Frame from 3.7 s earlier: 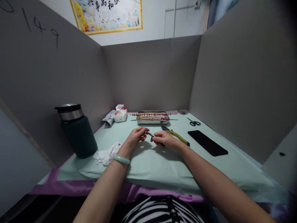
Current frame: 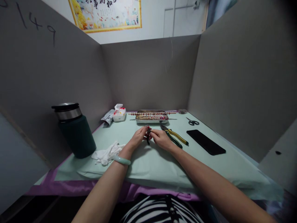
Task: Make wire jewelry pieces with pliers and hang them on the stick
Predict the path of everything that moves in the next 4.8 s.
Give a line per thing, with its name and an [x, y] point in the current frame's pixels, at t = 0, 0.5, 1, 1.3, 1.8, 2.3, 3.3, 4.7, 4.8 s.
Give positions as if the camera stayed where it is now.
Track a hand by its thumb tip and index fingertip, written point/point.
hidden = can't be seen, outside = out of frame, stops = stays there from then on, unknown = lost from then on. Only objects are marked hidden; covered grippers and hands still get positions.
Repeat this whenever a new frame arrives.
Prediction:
small dark-handled needle-nose pliers: [149, 136] [148, 137] [153, 136] [154, 141] [154, 143] stops
small beaded wire ring: [148, 128] [149, 128] [141, 126] [143, 127] [150, 131] [149, 131] [148, 132] [146, 136] [145, 137]
left hand: [148, 126]/[151, 130] [147, 127]/[152, 128] [142, 125]/[143, 125] [145, 127]/[145, 127] [149, 131]/[149, 130] [149, 130]/[149, 132] [141, 123]/[147, 124] [136, 121]/[151, 124] [136, 121]/[152, 125]
right hand: [151, 133]/[151, 139] [150, 134]/[152, 140] [151, 136]/[153, 141] [152, 136]/[155, 137] [151, 130]/[150, 133] [150, 130]/[150, 132] [149, 132]/[148, 132] [146, 137]/[147, 140] [145, 139]/[147, 142]

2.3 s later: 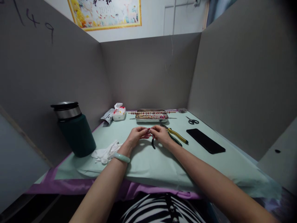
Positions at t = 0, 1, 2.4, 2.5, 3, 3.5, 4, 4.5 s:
small beaded wire ring: [149, 129] [148, 131] [145, 135] [145, 136] [146, 136] [146, 135] [146, 136] [150, 130]
left hand: [148, 129]/[149, 131] [141, 122]/[147, 123] [135, 120]/[151, 123] [136, 120]/[152, 123] [135, 120]/[151, 122] stops
right hand: [150, 129]/[150, 131] [149, 131]/[148, 131] [145, 136]/[146, 139] [145, 137]/[147, 141] [146, 136]/[145, 137] [147, 135]/[146, 134] [146, 134]/[145, 134] [151, 131]/[150, 128]

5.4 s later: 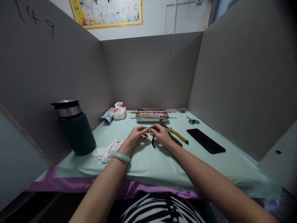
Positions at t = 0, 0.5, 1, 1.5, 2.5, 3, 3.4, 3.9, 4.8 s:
small dark-handled needle-nose pliers: [154, 141] [154, 141] [154, 141] [156, 136] [151, 133] stops
small beaded wire ring: [149, 130] [149, 130] [144, 128] [143, 127] [143, 125] [145, 126] [146, 126] [148, 128] [149, 128]
left hand: [149, 129]/[149, 130] [151, 129]/[150, 131] [145, 127]/[145, 128] [143, 126]/[144, 127] [143, 126]/[142, 125] [145, 127]/[143, 123] [146, 127]/[144, 123] [148, 128]/[146, 123] [149, 129]/[150, 125]
right hand: [151, 129]/[150, 130] [151, 130]/[149, 132] [149, 136]/[155, 135] [155, 136]/[154, 135] [150, 132]/[146, 132] [150, 132]/[145, 131] [150, 132]/[146, 133] [151, 132]/[153, 139] [151, 132]/[150, 138]

